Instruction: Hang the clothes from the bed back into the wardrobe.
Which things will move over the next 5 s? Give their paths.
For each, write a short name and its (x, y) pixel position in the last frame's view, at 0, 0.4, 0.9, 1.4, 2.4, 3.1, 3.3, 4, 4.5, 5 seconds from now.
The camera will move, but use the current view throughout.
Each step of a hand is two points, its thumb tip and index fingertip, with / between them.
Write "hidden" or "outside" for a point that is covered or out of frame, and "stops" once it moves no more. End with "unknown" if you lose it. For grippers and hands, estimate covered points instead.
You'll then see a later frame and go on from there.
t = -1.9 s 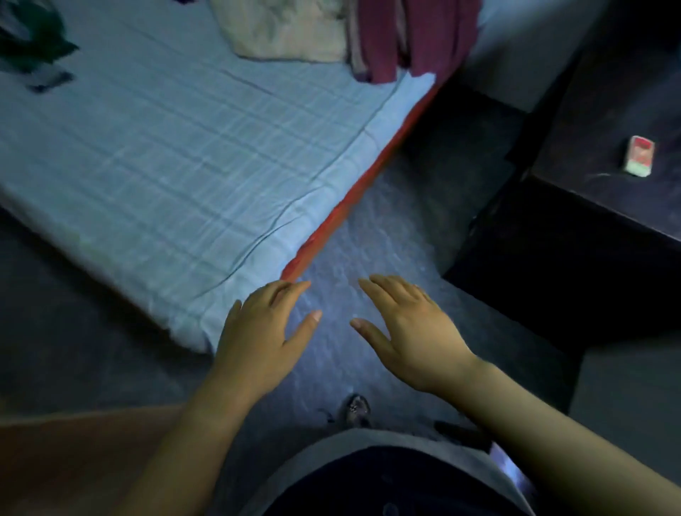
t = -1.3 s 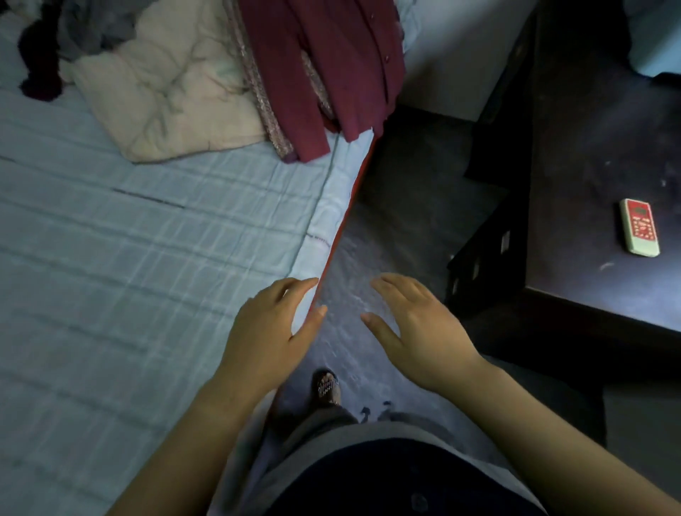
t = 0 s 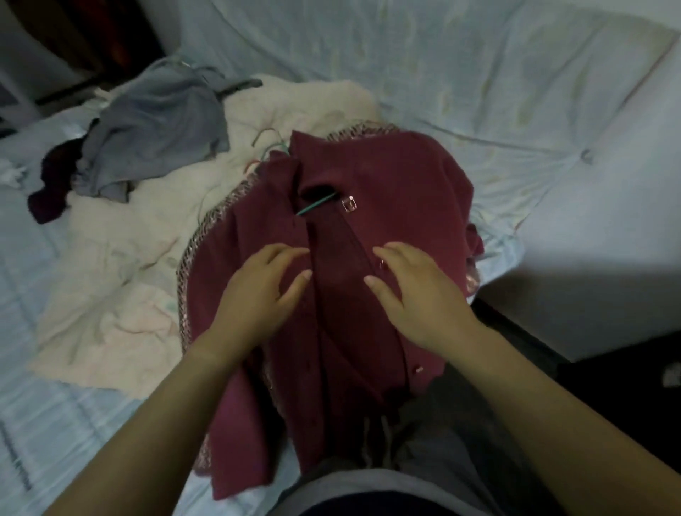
maroon coat on teal hanger: (340, 303) (340, 303) (348, 282) (328, 340) outside hidden hidden hidden hidden hidden
left hand: (306, 272)/(303, 253) (273, 201)/(256, 201) (280, 184)/(263, 191) (214, 350)/(213, 320) unknown
right hand: (369, 276)/(375, 245) (350, 159)/(348, 136) (347, 155)/(340, 147) (289, 232)/(276, 225) unknown

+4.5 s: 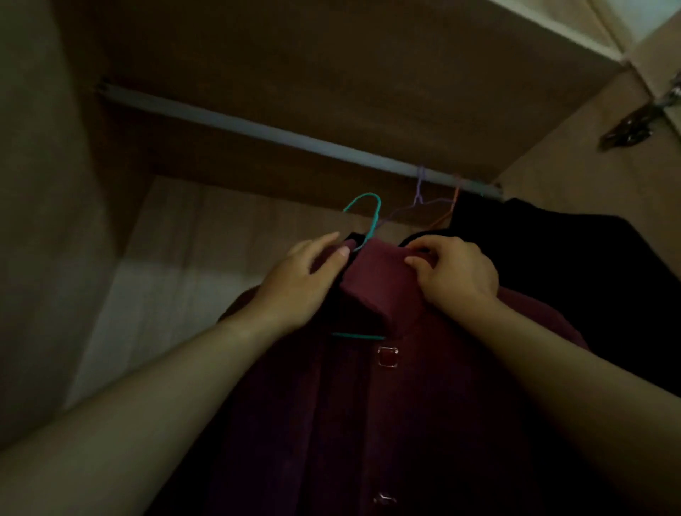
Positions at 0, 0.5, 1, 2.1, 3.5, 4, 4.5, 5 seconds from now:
maroon coat on teal hanger: (372, 388) (369, 291) (379, 351) stops
left hand: (343, 247)/(342, 227) (353, 218)/(337, 194) (358, 306)/(347, 268) unknown
right hand: (408, 254)/(404, 245) (388, 190)/(385, 188) (394, 325)/(398, 294) unknown

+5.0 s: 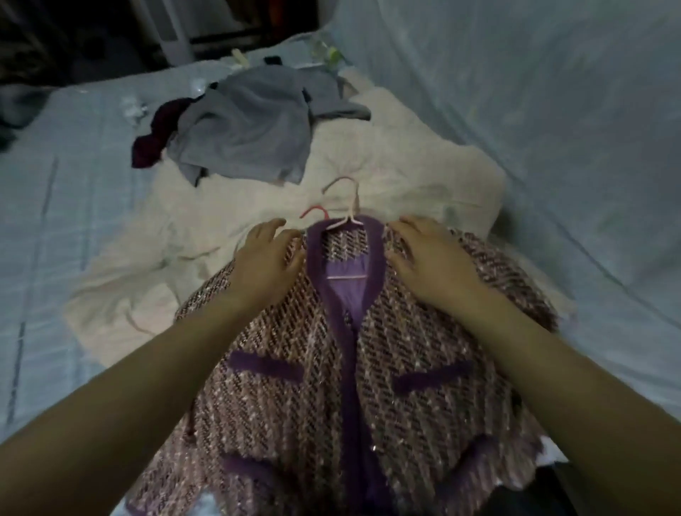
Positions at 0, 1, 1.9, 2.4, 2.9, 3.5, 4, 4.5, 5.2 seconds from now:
purple-trimmed tweed jacket on hanger: (351, 367) (322, 434) outside hidden hidden hidden hidden hidden hidden
left hand: (300, 253)/(295, 237) (118, 450)/(119, 423) unknown
right hand: (389, 256)/(395, 227) (283, 355)/(282, 325) unknown

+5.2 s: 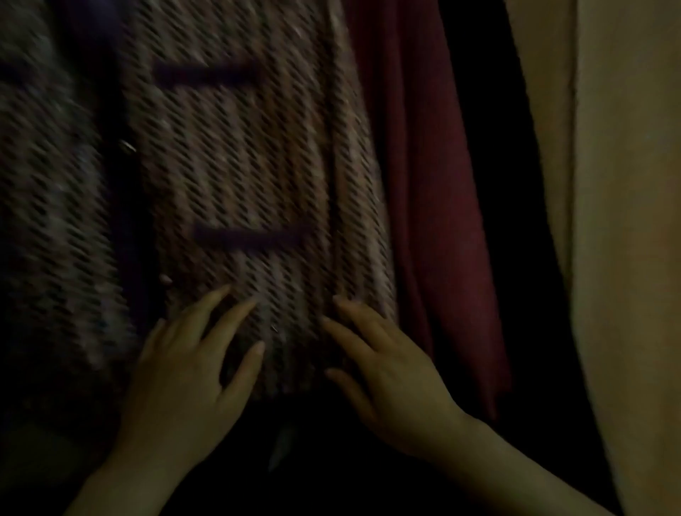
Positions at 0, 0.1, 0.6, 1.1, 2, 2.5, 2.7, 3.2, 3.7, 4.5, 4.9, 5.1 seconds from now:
left hand: (261, 340)/(257, 302) (330, 433)/(316, 388) unknown
right hand: (326, 371)/(323, 323) (409, 472)/(400, 408) unknown

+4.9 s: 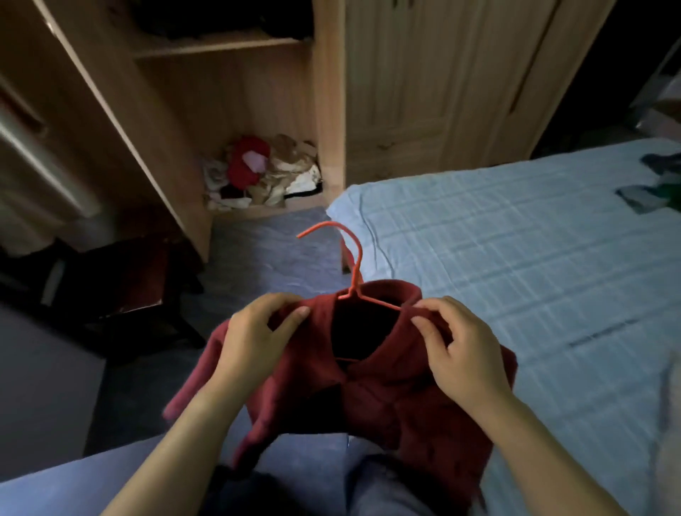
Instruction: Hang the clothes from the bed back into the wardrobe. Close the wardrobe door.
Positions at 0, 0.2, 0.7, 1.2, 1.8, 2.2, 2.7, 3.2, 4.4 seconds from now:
red cardigan with black dashes on hanger: (362, 388) (315, 291) (258, 144) outside outside outside outside outside outside
left hand: (308, 312)/(304, 308) (256, 211)/(258, 213) (195, 55)/(197, 58) outside outside outside outside outside (66, 35)/(62, 39)
right hand: (416, 316)/(412, 311) (347, 206)/(348, 207) (248, 50)/(245, 46) outside outside outside outside outside (74, 7)/(73, 5)

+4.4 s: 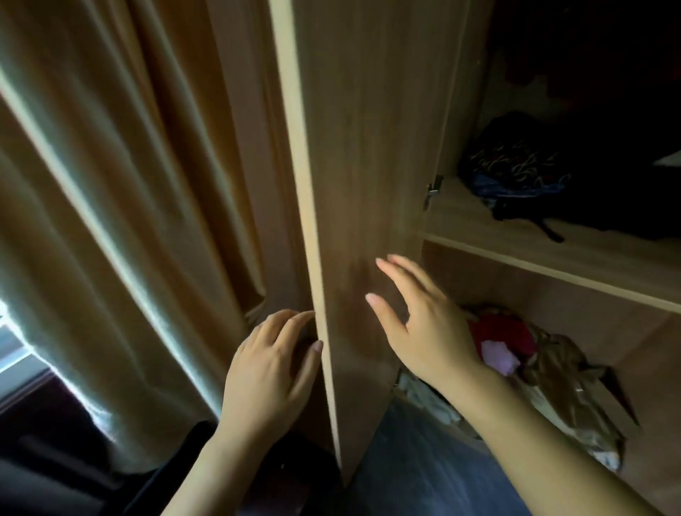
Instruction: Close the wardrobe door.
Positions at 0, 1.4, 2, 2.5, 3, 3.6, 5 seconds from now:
wooden wardrobe door: (367, 202) (593, 128) (583, 116) (668, 382) stops
left hand: (317, 341)/(313, 318) (617, 224)/(642, 186) (629, 184)/(649, 153) outside outside outside outside
right hand: (371, 292)/(377, 258) outside outside outside unknown

